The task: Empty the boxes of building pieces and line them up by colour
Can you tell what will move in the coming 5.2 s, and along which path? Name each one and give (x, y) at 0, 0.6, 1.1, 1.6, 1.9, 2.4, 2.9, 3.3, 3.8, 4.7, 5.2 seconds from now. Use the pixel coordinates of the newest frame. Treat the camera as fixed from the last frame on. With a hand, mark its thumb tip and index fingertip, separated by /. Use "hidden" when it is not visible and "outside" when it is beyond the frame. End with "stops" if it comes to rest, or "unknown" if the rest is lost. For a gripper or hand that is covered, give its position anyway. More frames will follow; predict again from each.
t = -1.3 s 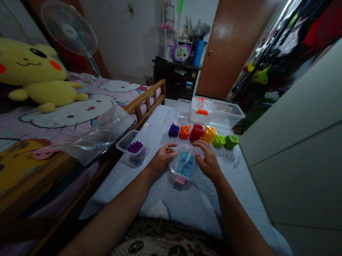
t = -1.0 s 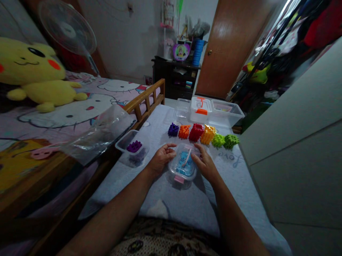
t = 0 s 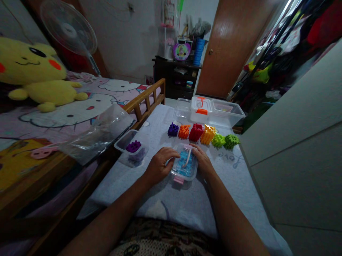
small clear box of blue pieces: (185, 166) (186, 167) (186, 167) (186, 166) (186, 166) (184, 164) (186, 165) (188, 166) (168, 130) (150, 128) (149, 129)
clear lid with pink handle: (185, 161) (186, 161) (186, 161) (185, 160) (186, 160) (184, 159) (187, 160) (189, 160) (170, 121) (151, 124) (150, 124)
left hand: (174, 161)/(181, 158) (180, 183)/(185, 173) (181, 180)/(185, 173) (180, 179)/(185, 172) (180, 179)/(185, 172) (182, 178)/(177, 158) (176, 156)/(175, 149) (186, 159)/(189, 148) (166, 116)/(167, 111) (149, 122)/(150, 120) (146, 122)/(147, 122)

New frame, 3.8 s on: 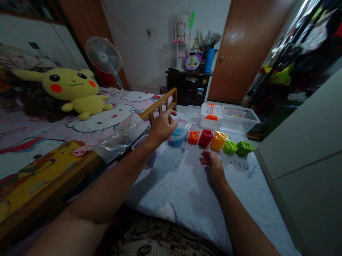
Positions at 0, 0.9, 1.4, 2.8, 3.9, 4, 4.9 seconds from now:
small clear box of blue pieces: (178, 135) (161, 134) stops
clear lid with pink handle: (180, 127) (162, 130) (161, 130) stops
clear hinged clamshell container: (194, 116) (194, 116) (194, 116) (191, 113) (188, 112) (188, 110) (193, 164)
left hand: (175, 123)/(176, 117) (161, 128)/(162, 126) (158, 128)/(159, 128) (188, 111)/(185, 111) unknown
right hand: (210, 152)/(204, 153) (206, 153)/(202, 155) (205, 154)/(201, 156) (194, 123)/(192, 121) (193, 120)/(190, 117) (194, 119)/(191, 114) (218, 161)/(217, 162)

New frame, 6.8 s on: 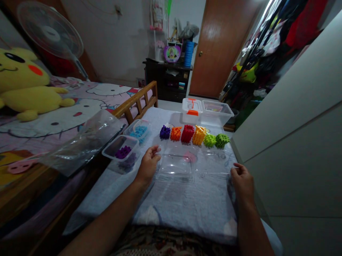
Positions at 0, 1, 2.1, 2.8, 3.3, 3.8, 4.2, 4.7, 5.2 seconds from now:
clear hinged clamshell container: (178, 166) (183, 163) (183, 165) (183, 165) (183, 165) (183, 165) (183, 169) (183, 170) (178, 175)
stack of dark purple building pieces: (165, 132) (165, 132) (165, 133) (164, 134) (163, 133) (175, 143) (188, 154) stops
left hand: (160, 155)/(159, 147) (162, 146)/(161, 141) (164, 140)/(160, 123) (164, 141)/(158, 126) (166, 140)/(157, 124) (175, 154)/(174, 133) (187, 167)/(189, 144) (187, 167)/(190, 148) (185, 170)/(188, 151)
right hand: (231, 169)/(233, 165) (204, 157)/(201, 155) (204, 158)/(201, 156) (204, 158)/(201, 155) (204, 157)/(201, 155) (204, 157)/(201, 155) (203, 157)/(200, 155) (206, 153)/(204, 151) (192, 162)/(195, 154)

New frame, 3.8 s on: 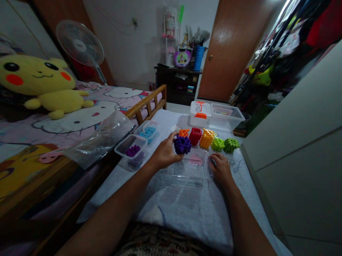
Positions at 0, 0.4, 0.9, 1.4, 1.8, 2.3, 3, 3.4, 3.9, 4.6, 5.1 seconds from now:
clear hinged clamshell container: (188, 169) (189, 172) (190, 173) (184, 178) (183, 182) (187, 183) stops
stack of dark purple building pieces: (182, 145) (194, 157) (195, 157) (193, 159) (192, 162) (194, 164) (193, 158) stops
left hand: (182, 156)/(181, 134) (193, 170)/(196, 147) (194, 170)/(197, 150) (191, 173)/(195, 154) (190, 176)/(195, 158) (191, 178)/(199, 160) (192, 172)/(195, 154) (192, 171)/(195, 148) (190, 176)/(197, 144) (188, 168)/(202, 145) (190, 167)/(202, 144)
right hand: (211, 162)/(208, 159) (210, 162)/(208, 159) (214, 157)/(211, 155) (199, 166)/(202, 157) (201, 161)/(197, 151) (198, 153)/(192, 149) (201, 174)/(201, 143) (194, 170)/(192, 150) (194, 170)/(193, 152) (193, 170)/(192, 150) (194, 168)/(195, 148)

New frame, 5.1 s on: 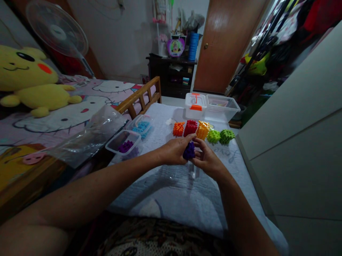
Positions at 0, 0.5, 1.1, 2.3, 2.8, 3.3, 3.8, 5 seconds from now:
clear hinged clamshell container: (183, 174) (185, 173) (186, 174) (184, 170) stops
stack of dark purple building pieces: (189, 151) (191, 160) (188, 172) (184, 172) stops
stack of orange building pieces: (178, 129) (178, 129) (178, 129) (178, 129) (180, 129) (180, 130) (180, 130) (187, 152)
left hand: (185, 159)/(197, 136) (185, 168)/(199, 145) (179, 177)/(196, 161) (190, 154)/(189, 156) (175, 137)/(182, 120) unknown
right hand: (189, 160)/(190, 140) (202, 145)/(202, 138) (202, 147)/(199, 142) (200, 145)/(197, 142) (203, 144)/(201, 141) (202, 144)/(200, 141) (201, 145)/(199, 142) (200, 146)/(198, 142)

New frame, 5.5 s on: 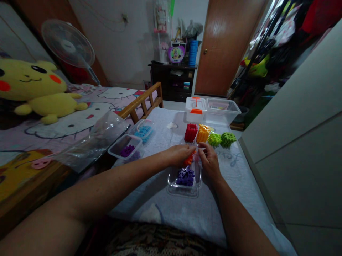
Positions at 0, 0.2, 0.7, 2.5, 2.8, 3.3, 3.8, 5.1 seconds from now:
clear hinged clamshell container: (185, 174) (185, 174) (185, 174) (185, 169) (184, 169) stops
stack of orange building pieces: (189, 159) (189, 159) (186, 158) (182, 155) stops
left hand: (187, 164)/(194, 153) (189, 164)/(196, 153) (183, 163)/(196, 150) (176, 155)/(173, 146) (174, 154)/(171, 146) (171, 153)/(170, 146) (171, 152)/(171, 148) (174, 156)/(171, 148)
right hand: (199, 149)/(198, 146) (198, 149)/(197, 146) (198, 150)/(197, 145) (232, 160)/(233, 155) (232, 157)/(234, 152) (231, 154)/(238, 143) (208, 161)/(214, 157) (198, 171)/(200, 164)

